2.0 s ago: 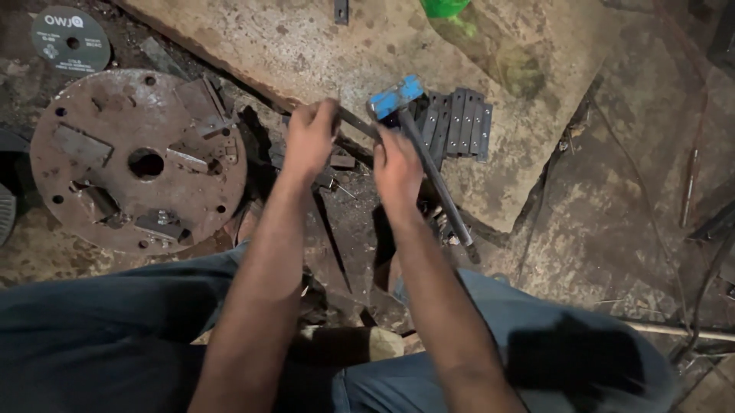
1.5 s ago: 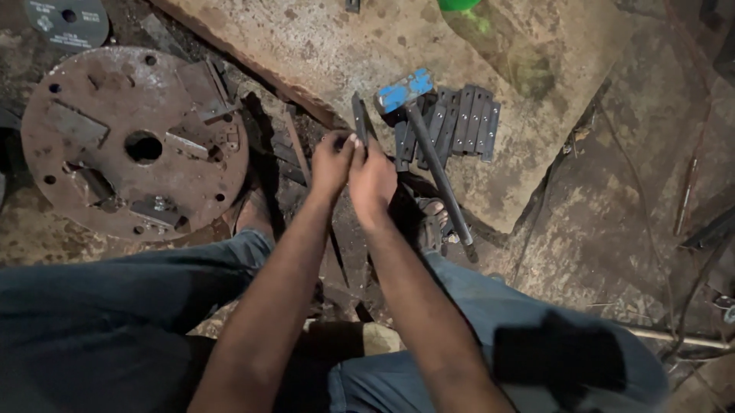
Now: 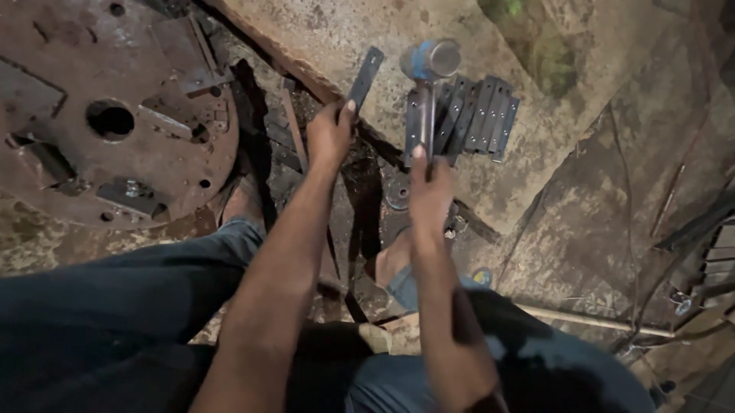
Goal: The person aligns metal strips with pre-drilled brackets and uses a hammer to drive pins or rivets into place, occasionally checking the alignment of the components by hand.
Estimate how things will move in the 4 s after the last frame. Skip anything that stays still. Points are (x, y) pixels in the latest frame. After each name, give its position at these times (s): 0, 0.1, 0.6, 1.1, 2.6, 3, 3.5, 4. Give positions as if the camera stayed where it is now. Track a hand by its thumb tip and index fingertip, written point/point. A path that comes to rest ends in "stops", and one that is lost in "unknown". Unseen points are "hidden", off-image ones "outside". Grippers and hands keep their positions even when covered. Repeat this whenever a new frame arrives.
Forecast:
blue-headed hammer: (426, 115) (416, 109) (392, 109) (396, 103) (536, 134) stops
short drilled steel plate: (364, 83) (363, 77) (363, 92) (364, 92) (358, 83) (453, 22) (487, 111) (502, 110)
long rusty metal bar: (299, 147) (299, 147) (299, 147) (299, 147) (299, 147) (296, 156) (311, 182) (334, 150)
left hand: (350, 103)/(344, 102) (352, 102)/(346, 100) (358, 108)/(354, 109) (358, 116)/(352, 128) (340, 113)/(349, 125) (302, 141)/(289, 145) (314, 173)/(295, 167) (339, 143)/(324, 135)
right hand: (420, 152)/(421, 164) (410, 149)/(409, 160) (390, 150)/(394, 165) (395, 138)/(398, 153) (355, 85)/(359, 85) (442, 9)/outside (464, 119)/(494, 118) (489, 123)/(495, 126)

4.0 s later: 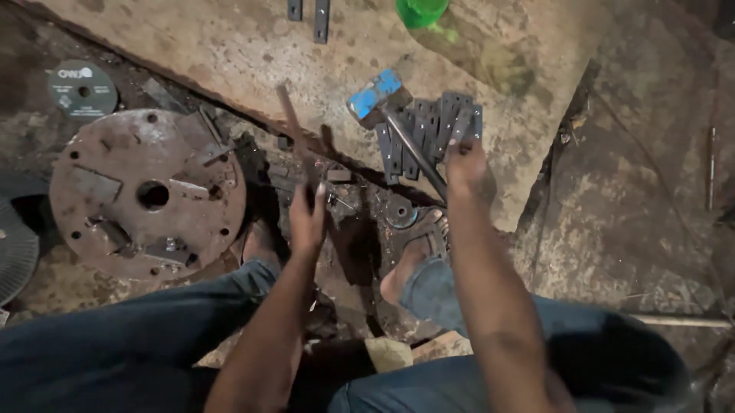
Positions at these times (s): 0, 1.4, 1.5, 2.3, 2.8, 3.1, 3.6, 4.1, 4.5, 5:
short drilled steel plate: (459, 128) (409, 175) (413, 172) (426, 176) (418, 175) (421, 179) (427, 166) (410, 170) stops
long rusty metal bar: (312, 189) (380, 311) (385, 322) (429, 363) (423, 345) (421, 330) (404, 314) (403, 336) (403, 340) (409, 353)
left hand: (322, 186)/(313, 183) (371, 139)/(394, 111) (375, 142)/(397, 118) (389, 155)/(403, 124) (383, 154)/(393, 119) (378, 152)/(393, 119) (372, 148)/(387, 117) (371, 152)/(387, 116) (372, 153)/(386, 117) (377, 158)/(389, 122)
right hand: (449, 142)/(461, 143) (412, 183)/(410, 171) (416, 181)/(414, 169) (430, 187)/(426, 174) (421, 186)/(420, 175) (434, 191)/(430, 153) (427, 182)/(446, 125) (414, 187)/(425, 138) (414, 191)/(425, 140) (416, 189)/(423, 145)

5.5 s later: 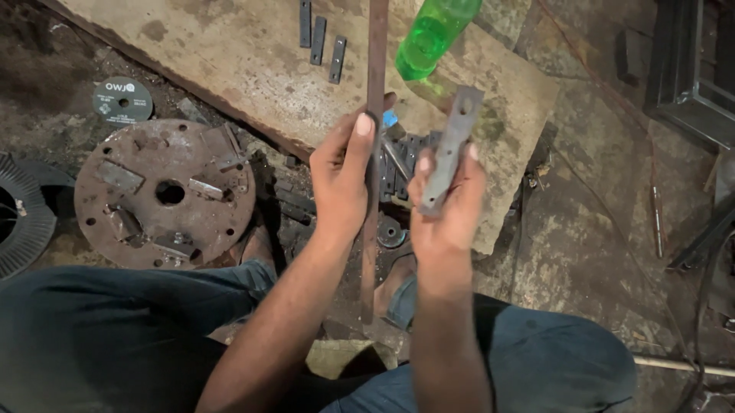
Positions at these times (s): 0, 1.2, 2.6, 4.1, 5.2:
short drilled steel plate: (450, 150) (455, 145) (454, 148) (433, 140) (385, 146)
long rusty metal bar: (373, 143) (448, 153) (442, 153) (438, 148) (325, 221)
left hand: (365, 123)/(383, 104) (421, 164)/(420, 124) (415, 164)/(417, 132) (406, 152)/(404, 127) (331, 226)/(317, 220)
right hand: (470, 148)/(449, 130) (456, 154)/(485, 114) (459, 158)/(485, 114) (439, 147)/(457, 112) (382, 161)/(390, 142)

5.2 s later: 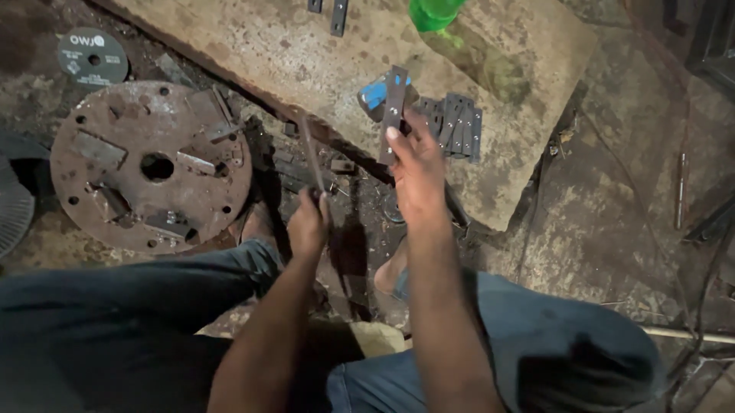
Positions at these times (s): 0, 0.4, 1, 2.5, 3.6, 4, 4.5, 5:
blue-headed hammer: (379, 99) (379, 99) (383, 111) (333, 98) (325, 82) (324, 79) (319, 77) (325, 74)
short drilled steel plate: (393, 115) (357, 123) (322, 137) (336, 119) (345, 108) stops
long rusty metal bar: (319, 195) (315, 213) (328, 234) stops
left hand: (324, 197)/(309, 189) (318, 203)/(305, 200) (319, 142)/(319, 129) (324, 137)/(323, 121) (330, 132)/(330, 114) stops
right hand: (390, 134)/(398, 109) (362, 140)/(366, 125) (392, 134)/(406, 130) (375, 142)/(386, 154) (378, 131)/(389, 148) (382, 128)/(393, 141) (378, 128)/(389, 142) (383, 129)/(392, 147)

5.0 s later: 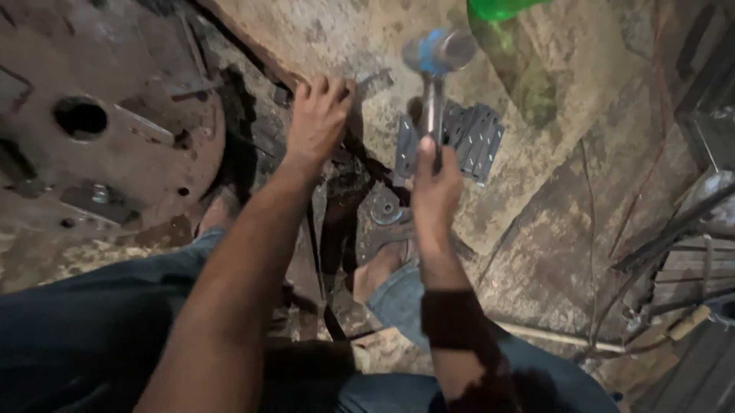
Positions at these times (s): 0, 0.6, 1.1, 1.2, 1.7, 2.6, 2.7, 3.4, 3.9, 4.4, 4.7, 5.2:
blue-headed hammer: (433, 106) (454, 120) (505, 165) (531, 206) stops
short drilled steel plate: (367, 85) (365, 81) (337, 92) (339, 98) (365, 134) (584, 275) (596, 304) (620, 371) (633, 370) (659, 389) (678, 405) (678, 398)
long rusty metal bar: (314, 243) (314, 243) (314, 243) (314, 243) (298, 211) outside outside outside outside outside outside outside
left hand: (341, 108)/(347, 85) (338, 103)/(342, 77) (334, 115)/(323, 102) (336, 119)/(325, 108) (299, 176)/(272, 172) (506, 231)/(513, 168) (574, 294)/(588, 214) (650, 394)/(661, 294) outside/(693, 327) outside/(698, 349) outside/(710, 362) outside/(725, 379)
right hand: (425, 143)/(421, 159) (429, 146)/(435, 157) (443, 150)/(456, 143) (422, 152)/(432, 143) (375, 145)/(372, 139) (582, 295)/(585, 263) (600, 321)/(598, 292) (633, 385)/(610, 366) (651, 384)/(628, 362) (677, 403)/(651, 381) outside/(668, 399) (697, 411)/(667, 392)

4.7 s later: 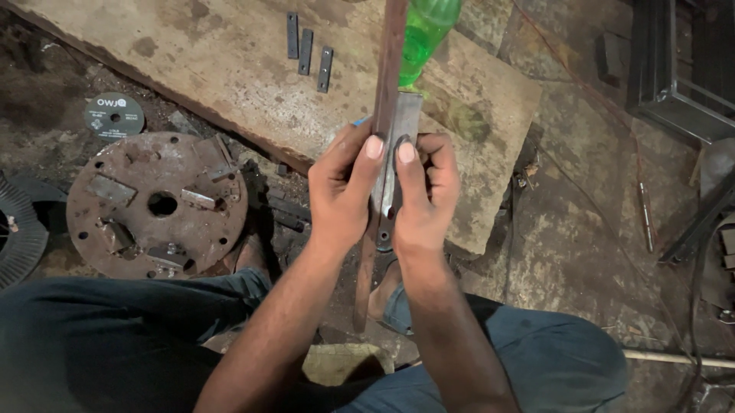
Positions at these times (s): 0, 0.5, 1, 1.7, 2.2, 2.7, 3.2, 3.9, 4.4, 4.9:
short drilled steel plate: (402, 151) (405, 150) (409, 155) (423, 151) (397, 156) stops
long rusty metal bar: (381, 149) (385, 150) (386, 155) (365, 151) (371, 150) (377, 150) stops
left hand: (376, 145)/(381, 119) (379, 148)/(385, 120) (381, 154)/(383, 121) (358, 143)/(366, 113) (365, 142)/(372, 113) (372, 142)/(380, 113) (375, 143)/(382, 114) stops
right hand: (407, 149)/(408, 156) (410, 149)/(411, 156) (418, 159)/(414, 160) (450, 137)/(416, 133) (406, 149)/(425, 110) (409, 150)/(429, 109) stops

